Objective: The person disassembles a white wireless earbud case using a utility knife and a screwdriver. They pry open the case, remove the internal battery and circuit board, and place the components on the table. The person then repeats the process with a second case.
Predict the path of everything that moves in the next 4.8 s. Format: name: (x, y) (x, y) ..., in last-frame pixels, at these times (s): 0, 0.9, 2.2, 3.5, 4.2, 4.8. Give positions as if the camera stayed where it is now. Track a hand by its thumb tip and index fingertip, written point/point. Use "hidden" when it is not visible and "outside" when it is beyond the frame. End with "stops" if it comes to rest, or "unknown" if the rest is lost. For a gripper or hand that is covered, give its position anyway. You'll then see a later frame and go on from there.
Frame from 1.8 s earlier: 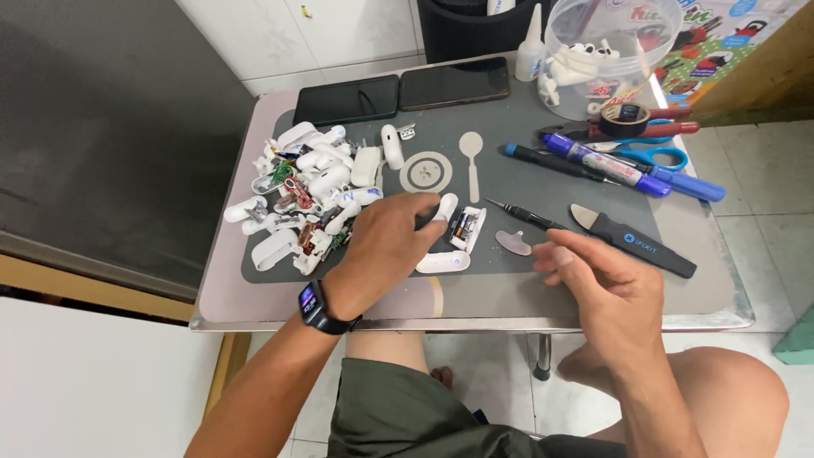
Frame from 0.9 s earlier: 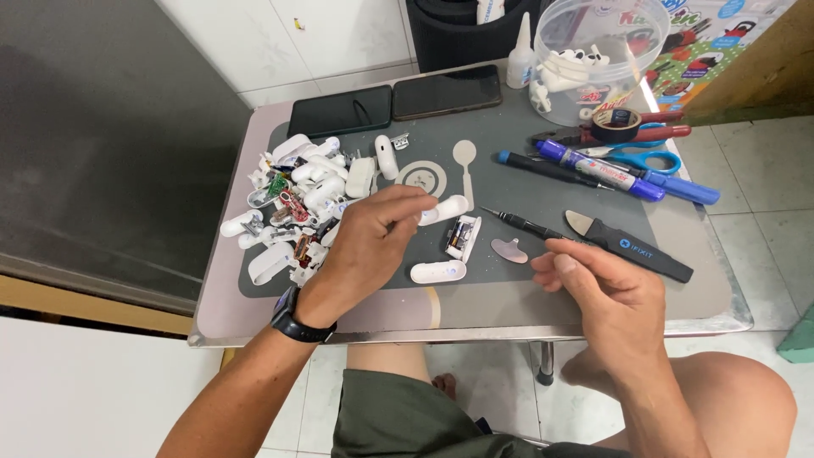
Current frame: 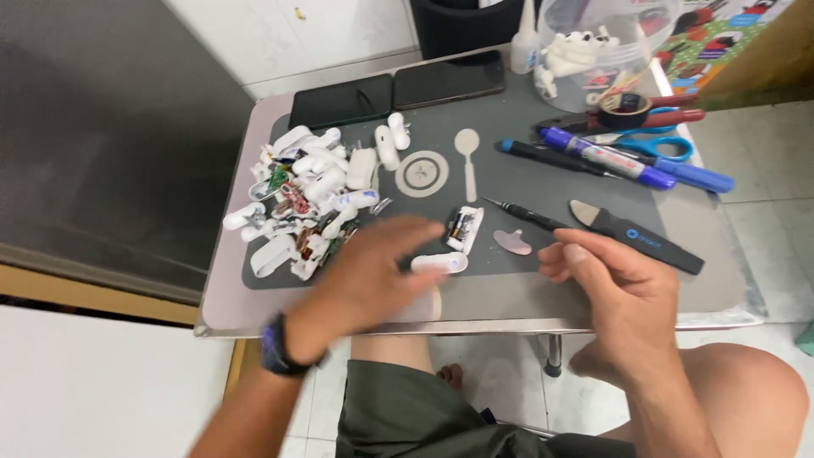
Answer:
white oblong earbud case lid: (440, 263) (442, 268) (413, 250) (383, 105) (363, 129) (363, 129)
white inner frame of earbud case: (466, 229) (466, 229) (466, 229) (466, 229) (466, 229) (473, 250)
small black circuit board: (455, 226) (455, 226) (455, 226) (455, 226) (455, 226) (469, 244)
left hand: (440, 264)/(442, 225) (436, 271)/(438, 256) (413, 266)/(404, 231) (366, 108)/(370, 113) (360, 126)/(368, 117) (460, 262)/(470, 231)

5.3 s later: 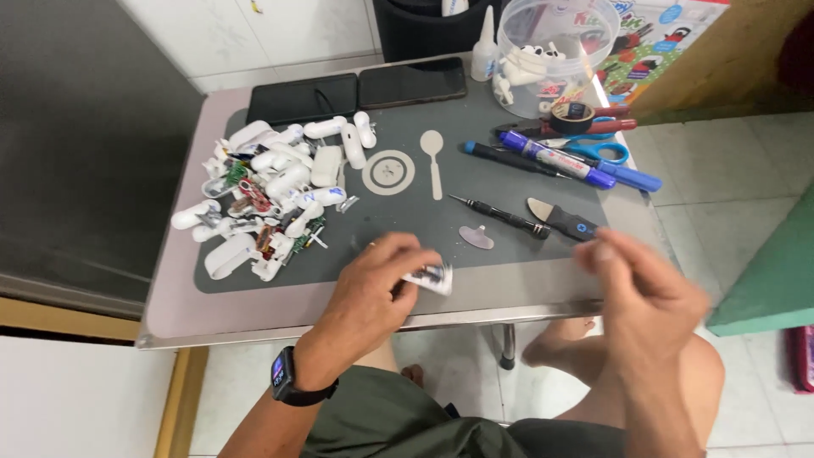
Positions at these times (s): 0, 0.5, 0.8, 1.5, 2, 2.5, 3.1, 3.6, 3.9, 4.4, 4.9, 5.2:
white inner frame of earbud case: (429, 279) (428, 260) (421, 267) (425, 265) stops
small black circuit board: (430, 271) (427, 254) (418, 263) (423, 261) (424, 263) (423, 260) (428, 264) stops
black precision screwdriver: (500, 215) (500, 215) (500, 215) (500, 215) (500, 215) (500, 215) (561, 200) (564, 234) (526, 253) (507, 257) stops
left hand: (404, 280)/(438, 263) (415, 281)/(432, 265) (410, 280)/(416, 233) (412, 280)/(414, 232) (416, 281)/(415, 232) (415, 279)/(416, 237) (415, 274)/(419, 256) (417, 277)/(417, 262) stops
right hand: (602, 248)/(594, 234) (605, 218)/(600, 200) (552, 162)/(539, 157) (617, 132)/(621, 112) (648, 156)/(643, 139) (565, 208)/(560, 186) (578, 205)/(581, 188) (555, 229)/(562, 197) (524, 243)/(533, 201) (505, 248)/(512, 197) (499, 245)/(504, 197) (497, 245)/(503, 197)

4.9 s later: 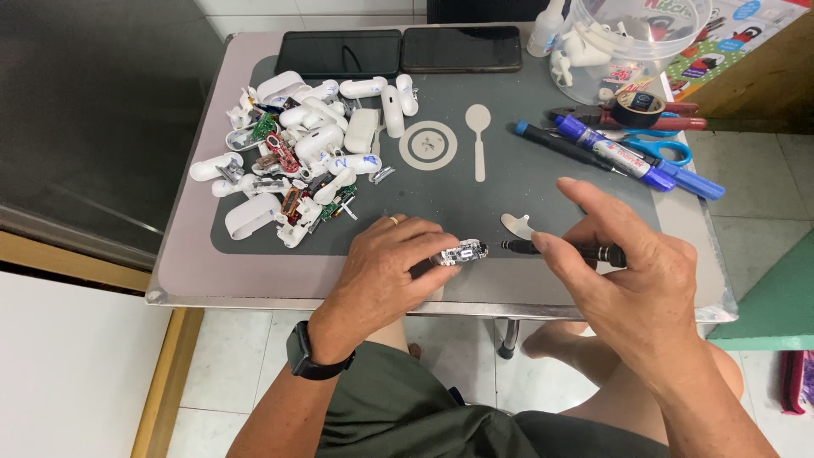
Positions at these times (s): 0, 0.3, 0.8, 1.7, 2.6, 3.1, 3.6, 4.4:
black precision screwdriver: (557, 249) (555, 247) (553, 248) (494, 204) (480, 187) (484, 193) (482, 190) (499, 195)
left hand: (452, 263)/(452, 247) (453, 264)/(451, 248) (452, 262)/(452, 247) (446, 259)/(448, 240) (438, 254)/(451, 231) (444, 256)/(461, 236) stops
right hand: (547, 236)/(566, 185) (545, 236)/(564, 185) (544, 234)/(558, 186) (484, 197)/(462, 151) (490, 188)/(452, 152) (492, 189)/(459, 152) (489, 186)/(458, 155) (509, 201)/(459, 135)

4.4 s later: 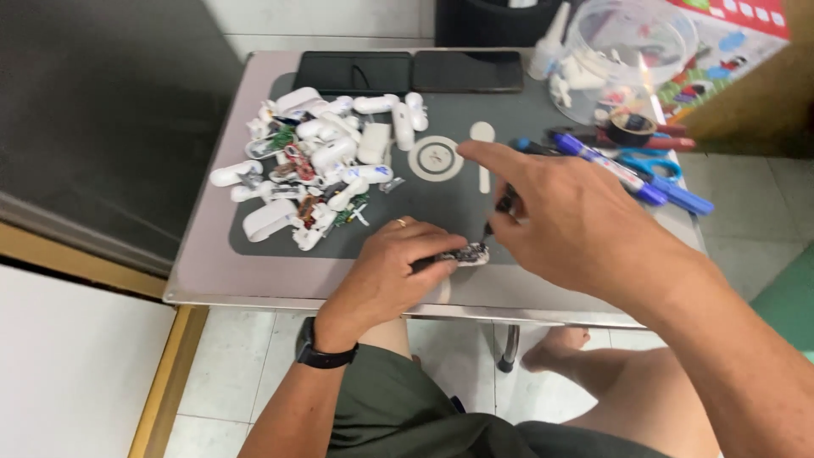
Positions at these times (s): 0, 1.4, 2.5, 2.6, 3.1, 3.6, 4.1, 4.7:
white inner frame of earbud case: (466, 257) (480, 256) (467, 258) (467, 258) (467, 258) (504, 270) (503, 272) (485, 275)
small black circuit board: (464, 253) hidden (468, 253) (468, 253) (468, 253) (504, 267) (503, 269) (492, 268)
black precision screwdriver: (502, 206) (509, 211) (592, 228) (599, 228) (608, 238) (605, 263) (570, 284) (536, 261)
left hand: (451, 261)/(464, 244) (475, 244)/(464, 264) (458, 185)/(458, 205) (445, 157)/(439, 180) (459, 277)/(444, 234) (482, 281)/(486, 267) stops
right hand: (511, 211)/(466, 151) (501, 203)/(479, 148) (617, 222)/(614, 196) (630, 223)/(627, 198) (615, 235)/(609, 241) (601, 256)/(608, 236) (560, 274)/(572, 240) (498, 247)/(498, 227)

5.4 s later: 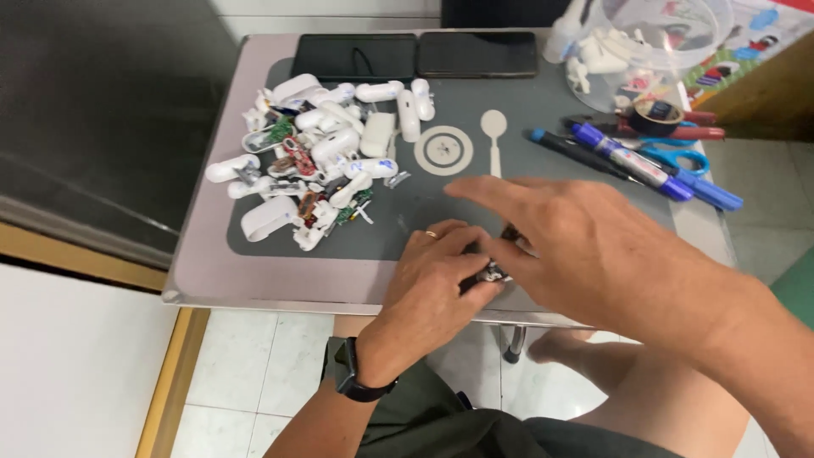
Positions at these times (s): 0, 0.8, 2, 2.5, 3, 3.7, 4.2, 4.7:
white inner frame of earbud case: (492, 272) (496, 272) (493, 272) (501, 276) (515, 270) stops
small black circuit board: (491, 270) (495, 269) (492, 270) (503, 268) (515, 266) stops
black precision screwdriver: (510, 235) (511, 238) (511, 233) (516, 229) (538, 225) (628, 209) (631, 217) (569, 223)
left hand: (494, 279)/(480, 278) (494, 279)/(484, 272) (501, 279)/(485, 276) (492, 263)/(481, 281) (499, 258)/(494, 272) (476, 201)/(468, 222) (447, 121)/(423, 140) (510, 274)/(505, 257)
right hand: (494, 236)/(460, 193) (492, 241)/(472, 198) (508, 234)/(469, 180) (515, 232)/(468, 172) (555, 232)/(501, 182) (652, 213)/(655, 195) (658, 219)/(660, 204) (584, 237)/(579, 230)

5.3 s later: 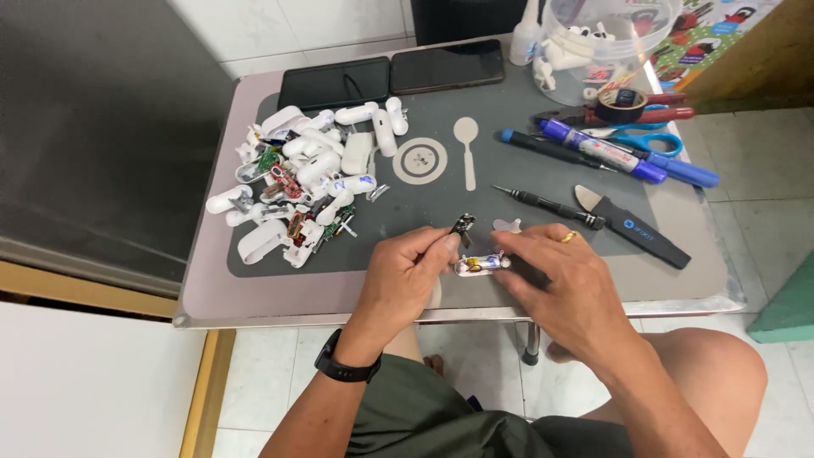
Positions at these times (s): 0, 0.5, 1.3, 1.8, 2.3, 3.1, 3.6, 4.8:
white inner frame of earbud case: (483, 266) (492, 260) (502, 249) (498, 252) (499, 252) (514, 239) (533, 220) (522, 210)
small black circuit board: (463, 229) (466, 228) (421, 114) stops
small silver and yellow battery: (482, 263) (490, 258) (503, 248) (496, 250) (490, 252) (444, 221) hidden (422, 110)
left hand: (453, 238)/(459, 263) (456, 240)/(460, 258) (485, 247)/(492, 204) (485, 262)/(495, 242) (485, 258)/(497, 245) (444, 233)/(442, 214) (409, 105)/(406, 110) (524, 235)/(524, 208)
right hand: (500, 272)/(497, 236) (500, 272)/(497, 256) (507, 265)/(505, 243) (508, 267)/(503, 239) (507, 268)/(498, 242) (528, 258)/(526, 225) (543, 236)/(543, 203) (538, 217)/(540, 177)

